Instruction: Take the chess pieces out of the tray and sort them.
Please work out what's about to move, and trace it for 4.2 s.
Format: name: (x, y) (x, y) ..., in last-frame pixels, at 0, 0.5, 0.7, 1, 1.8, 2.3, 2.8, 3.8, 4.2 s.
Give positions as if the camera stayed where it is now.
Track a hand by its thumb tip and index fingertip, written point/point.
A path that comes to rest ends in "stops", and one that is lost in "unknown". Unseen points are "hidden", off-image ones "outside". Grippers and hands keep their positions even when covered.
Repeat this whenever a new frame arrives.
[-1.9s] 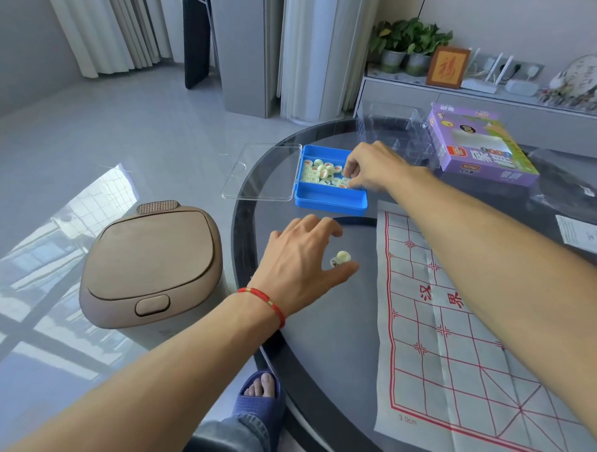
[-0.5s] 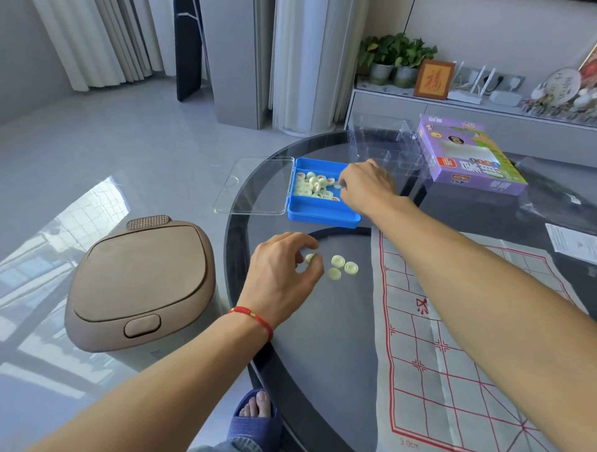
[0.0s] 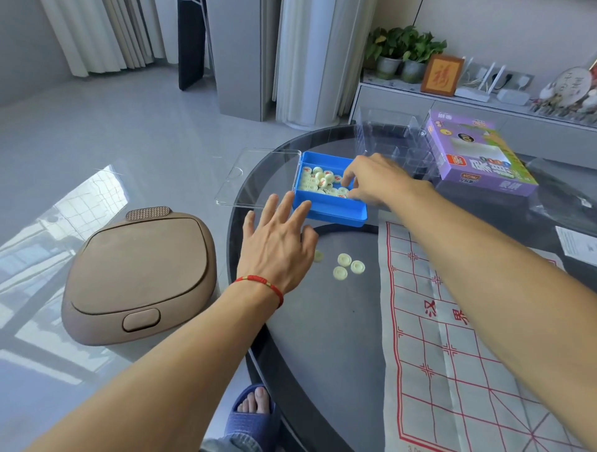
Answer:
round cream chess piece: (343, 193) (340, 211) (338, 246) (333, 245) stops
round cream chess piece: hidden hidden hidden hidden (337, 188) (346, 194) (348, 238) stops
left hand: (305, 224)/(306, 198) (302, 224)/(302, 204) (300, 226)/(302, 204) (300, 225)/(302, 206) stops
right hand: (350, 193)/(345, 184) (341, 213)/(347, 211) (338, 247)/(340, 243) (342, 188)/(338, 190) (337, 191)/(338, 181) (348, 197)/(351, 194) (355, 202)/(350, 206) (344, 190)/(328, 182) (337, 190)/(330, 185)

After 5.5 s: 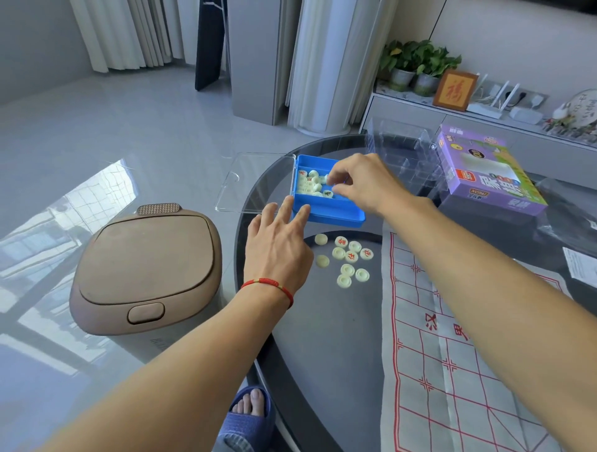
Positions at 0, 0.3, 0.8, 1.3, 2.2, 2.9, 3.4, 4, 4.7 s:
cream chess piece with black character: hidden hidden (331, 194) (371, 230) (350, 238) stops
round cream chess piece: hidden hidden hidden hidden hidden hidden (366, 196) (356, 231) (360, 243)
right hand: (336, 188)/(330, 184) (335, 195)/(333, 190) (332, 191)/(336, 189) (372, 235)/(371, 229) (334, 193)/(331, 187) (331, 193)/(329, 185) (373, 197)/(366, 191) (363, 231)/(351, 224) (323, 181)/(318, 174)

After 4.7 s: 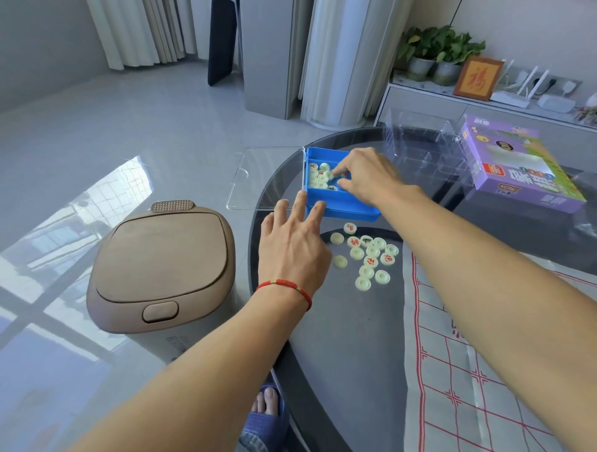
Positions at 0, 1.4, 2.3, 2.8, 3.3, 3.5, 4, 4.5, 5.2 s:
round cream chess piece: hidden hidden hidden hidden (340, 184) (348, 182) (370, 307) (365, 291) (365, 291)
right hand: (340, 177)/(334, 170) (388, 224)/(385, 217) (347, 177)/(342, 167) (344, 181)/(341, 178) (343, 185)/(340, 177) (350, 184)/(349, 179) (368, 307)/(355, 291) (333, 182)/(329, 178) (343, 185)/(338, 168)

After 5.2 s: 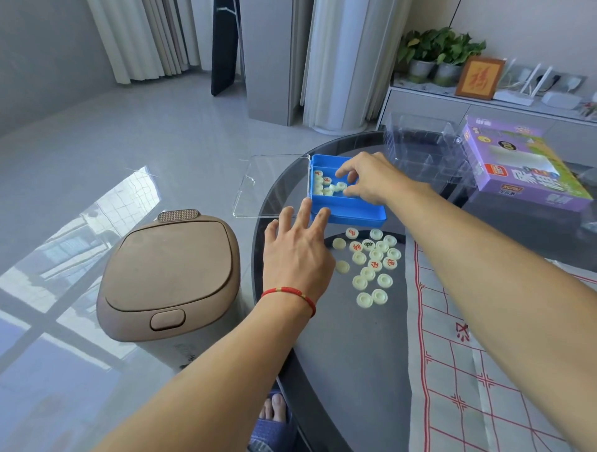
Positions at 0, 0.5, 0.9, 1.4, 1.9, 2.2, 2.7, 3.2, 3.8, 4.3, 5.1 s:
round cream chess piece: hidden (345, 203) (360, 318) (354, 302) stops
round cream chess piece: hidden hidden hidden hidden (328, 192) (343, 181) (327, 291) (334, 284) stops
round cream chess piece: hidden hidden hidden hidden hidden hidden hidden hidden hidden (336, 186) (327, 263)
left hand: (313, 242)/(322, 206) (314, 243)/(324, 208) (314, 242)/(325, 206) (312, 241)/(323, 205) (312, 241)/(324, 207) (314, 240)/(324, 204) (299, 249)/(311, 201) (296, 247)/(316, 204) (297, 249)/(317, 205) (295, 249)/(315, 203) (290, 249)/(302, 200)
right hand: (344, 190)/(339, 173) (348, 205)/(342, 197) (363, 325)/(354, 316) (344, 184)/(335, 175) (334, 193)/(329, 185) (341, 182)/(345, 176) (324, 281)/(323, 276) (341, 183)/(329, 188) (348, 190)/(340, 183) (340, 191)/(338, 184) (335, 219)/(331, 219)

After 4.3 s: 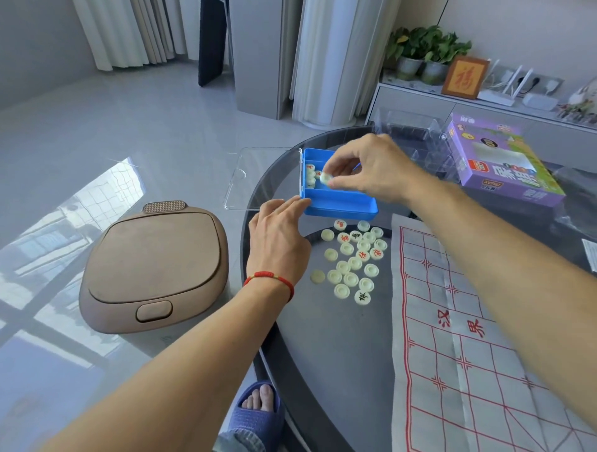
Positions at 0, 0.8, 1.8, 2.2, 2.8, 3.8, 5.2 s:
round cream chess piece: (326, 178) (316, 254) (316, 254) (316, 254) (316, 254) hidden hidden
round cream chess piece: hidden hidden (332, 187) (335, 175) (368, 218) hidden hidden
round cream chess piece: hidden hidden (316, 174) (316, 174) (316, 174) (316, 173) (368, 227)
left hand: (284, 240)/(304, 194) (279, 240)/(292, 192) (279, 241)/(294, 191) (290, 226)/(303, 197) (301, 216)/(299, 205) stops
right hand: (329, 183)/(328, 176) (324, 210)/(320, 211) (342, 184)/(333, 178) (336, 179)/(337, 176) (366, 220)/(367, 215) (333, 169)/(314, 171) (366, 216)/(367, 221)

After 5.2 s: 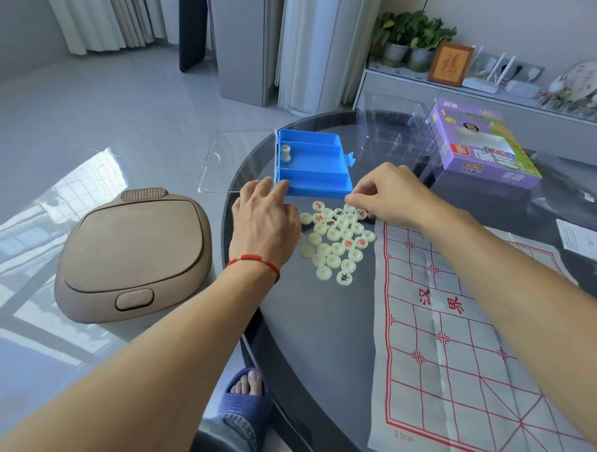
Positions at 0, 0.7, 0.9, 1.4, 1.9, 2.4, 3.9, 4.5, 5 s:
round cream chess piece: (285, 149) (286, 150) (299, 155) (302, 160) (377, 192) (364, 188) hidden (357, 200) (357, 200)
round cream chess piece: (285, 158) (285, 158) (285, 158) (285, 158) (285, 158) (285, 158) (289, 161) (361, 180) (345, 196)
right hand: (349, 199)/(350, 204) (305, 150)/(284, 146) (310, 150)/(299, 147) (300, 158)/(303, 151) (376, 195)/(373, 189) (365, 186)/(360, 183) (285, 163)/(288, 156) (361, 184)/(363, 179) (364, 183)/(350, 186)

